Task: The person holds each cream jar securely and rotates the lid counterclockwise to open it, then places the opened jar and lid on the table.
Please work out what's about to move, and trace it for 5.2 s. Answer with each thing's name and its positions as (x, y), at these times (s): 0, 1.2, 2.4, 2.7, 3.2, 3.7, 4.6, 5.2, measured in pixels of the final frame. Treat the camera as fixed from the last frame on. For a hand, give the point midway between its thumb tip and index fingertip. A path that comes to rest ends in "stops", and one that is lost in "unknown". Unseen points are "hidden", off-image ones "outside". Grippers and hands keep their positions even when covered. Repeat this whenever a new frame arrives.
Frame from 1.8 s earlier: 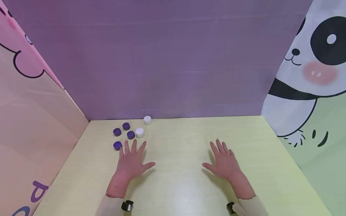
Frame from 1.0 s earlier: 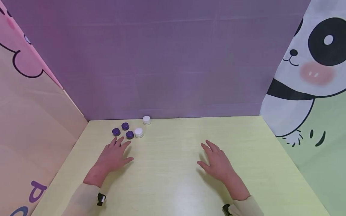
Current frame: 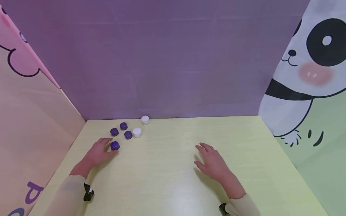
purple cream jar body: (115, 147) (115, 147) (139, 147) (151, 151) (166, 155) (172, 158) (175, 156) (175, 155)
purple jar lid with white liner: (115, 144) (115, 144) (139, 144) (153, 148) (170, 154) (175, 157) (179, 155) (179, 154)
left hand: (113, 143) (115, 145) (139, 146) (152, 150) (167, 155) (172, 158) (175, 155) (174, 155)
right hand: (191, 152) (168, 150) (171, 153) (176, 155) (178, 154) (175, 157) stops

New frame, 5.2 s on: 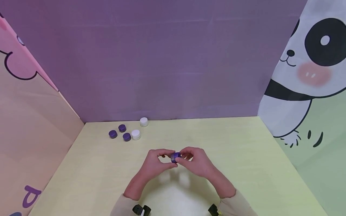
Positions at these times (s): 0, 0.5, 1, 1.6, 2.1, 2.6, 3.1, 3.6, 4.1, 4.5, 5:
purple jar lid with white liner: (178, 157) (178, 159) (179, 160) stops

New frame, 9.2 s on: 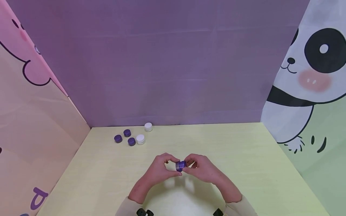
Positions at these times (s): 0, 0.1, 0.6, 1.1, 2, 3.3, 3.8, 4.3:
purple jar lid with white liner: (184, 164) (184, 164) (187, 163) (190, 161) (196, 161) (209, 147) (214, 142) (215, 139)
right hand: (178, 166) (178, 165) (181, 164) (184, 161) (190, 161) (204, 147) (209, 143) (211, 141)

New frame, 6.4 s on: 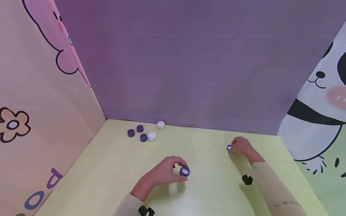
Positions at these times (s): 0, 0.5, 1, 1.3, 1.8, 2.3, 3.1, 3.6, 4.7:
purple cream jar body: (184, 172) (185, 168) (186, 158) (184, 148) (183, 141) (185, 137) (185, 136) (184, 137) (181, 140)
left hand: (182, 171) (182, 168) (183, 157) (181, 148) (181, 141) (182, 137) (182, 136) (181, 137) (179, 139)
right hand: (225, 148) (226, 146) (220, 154) (211, 158) (199, 167) (186, 178) (175, 185) (171, 191) (174, 188)

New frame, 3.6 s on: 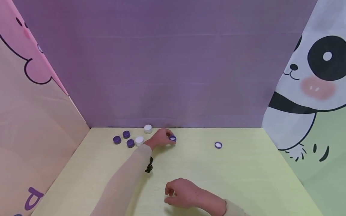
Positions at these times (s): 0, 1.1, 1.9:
right hand: (162, 196) (164, 192) (171, 184)

